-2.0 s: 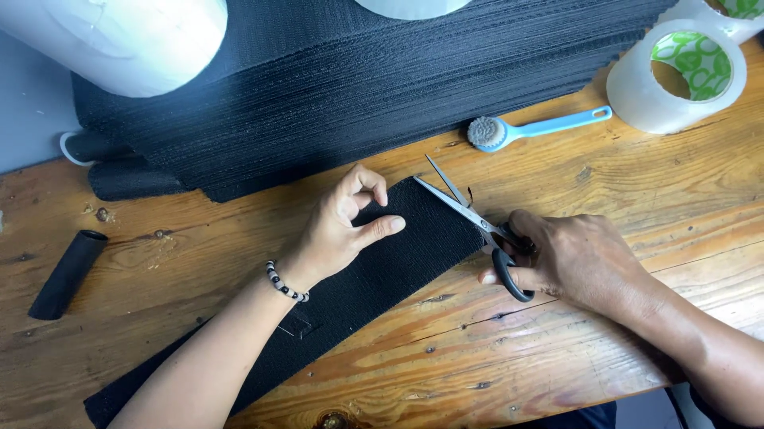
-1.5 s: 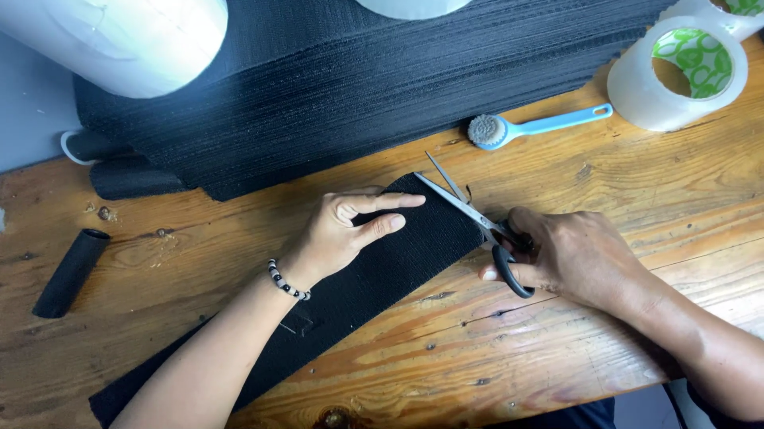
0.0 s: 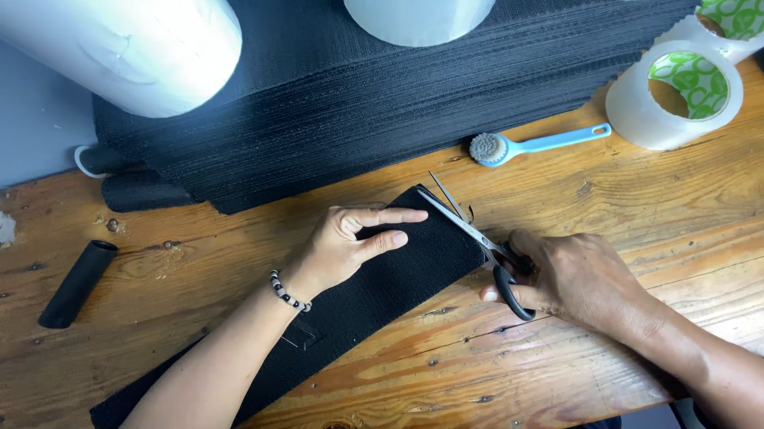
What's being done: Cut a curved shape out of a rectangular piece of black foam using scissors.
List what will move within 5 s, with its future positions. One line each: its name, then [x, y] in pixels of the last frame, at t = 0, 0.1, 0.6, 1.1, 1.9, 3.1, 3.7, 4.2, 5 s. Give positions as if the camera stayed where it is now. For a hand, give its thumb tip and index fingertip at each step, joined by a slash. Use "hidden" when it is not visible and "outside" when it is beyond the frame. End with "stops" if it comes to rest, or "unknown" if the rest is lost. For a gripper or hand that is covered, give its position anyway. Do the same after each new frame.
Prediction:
right hand: [486, 296]/[522, 270] [486, 297]/[521, 268] [491, 289]/[516, 262] [485, 289]/[512, 262] [484, 293]/[515, 262] [489, 295]/[525, 265] [488, 297]/[523, 264] [485, 295]/[519, 263] [496, 292]/[525, 255]

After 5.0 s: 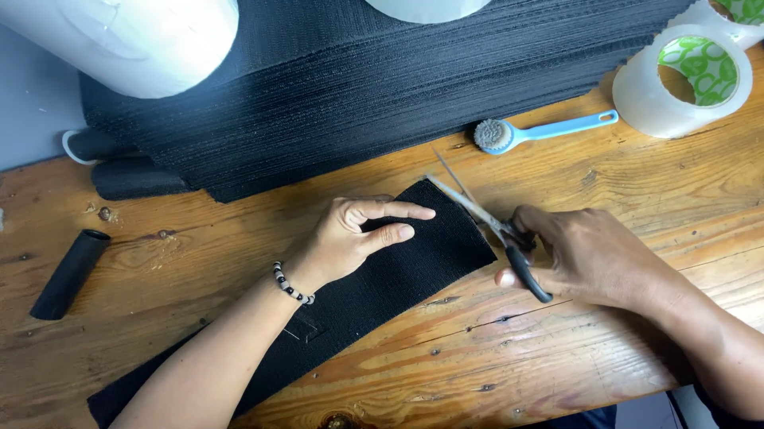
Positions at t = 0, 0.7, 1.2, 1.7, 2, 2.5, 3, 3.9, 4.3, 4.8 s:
black-handled scissors: [500, 229] [490, 231] [489, 230] [490, 232] [489, 230] [525, 188] [510, 186] [499, 232] [493, 229] [490, 229]
right hand: [500, 282]/[529, 245] [493, 286]/[526, 252] [493, 285]/[527, 252] [493, 282]/[523, 249] [491, 279]/[525, 246] [507, 226]/[505, 211] [488, 223]/[494, 200] [507, 282]/[526, 246] [501, 284]/[519, 243] [497, 283]/[506, 233]

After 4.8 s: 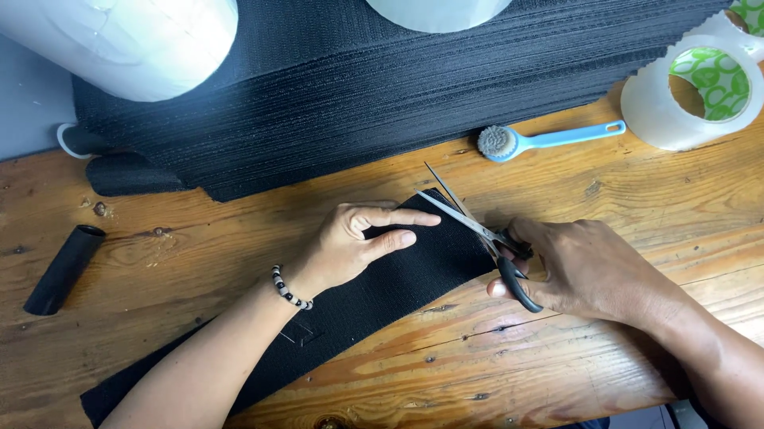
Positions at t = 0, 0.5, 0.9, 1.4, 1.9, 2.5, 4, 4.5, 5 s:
right hand: [495, 292]/[506, 240] [495, 292]/[524, 260] [494, 293]/[532, 263] [495, 290]/[527, 262] [492, 286]/[528, 259] [490, 285]/[526, 258] [504, 281]/[527, 249] [502, 295]/[513, 244] [501, 301]/[524, 259]

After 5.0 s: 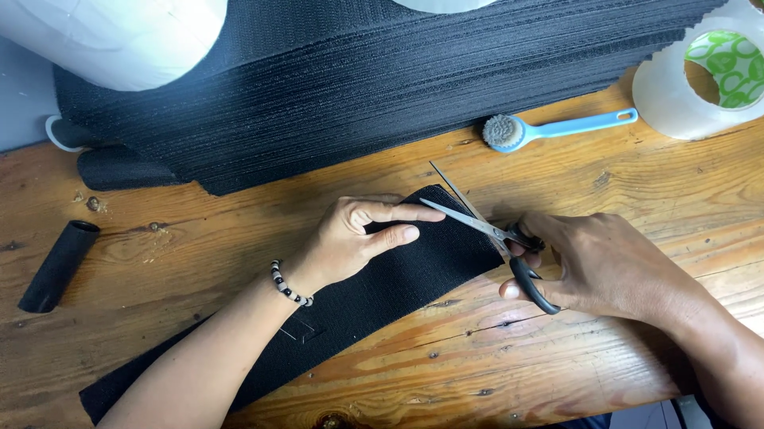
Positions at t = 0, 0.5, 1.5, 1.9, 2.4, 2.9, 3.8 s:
right hand: [506, 296]/[530, 253] [503, 292]/[528, 248] [501, 288]/[535, 258] [498, 288]/[534, 259] [497, 284]/[533, 257] [494, 284]/[531, 254] [494, 277]/[526, 254]

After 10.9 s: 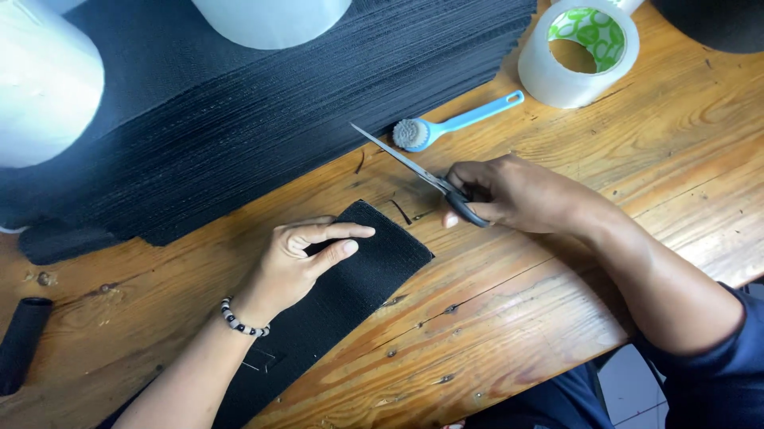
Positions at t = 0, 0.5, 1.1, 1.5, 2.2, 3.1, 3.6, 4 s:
black-handled scissors: [439, 185] [435, 187] [436, 203] [445, 194] [445, 205] [432, 213] stops
left hand: [356, 245]/[371, 234] [355, 244]/[371, 229] [355, 243]/[376, 229] [357, 241]/[379, 226] stops
right hand: [442, 225]/[464, 211] [448, 231]/[458, 212] [458, 250]/[472, 209] [465, 244]/[480, 204] [468, 250]/[484, 215] [450, 252]/[472, 225] [449, 261]/[479, 225] [450, 262]/[479, 227]

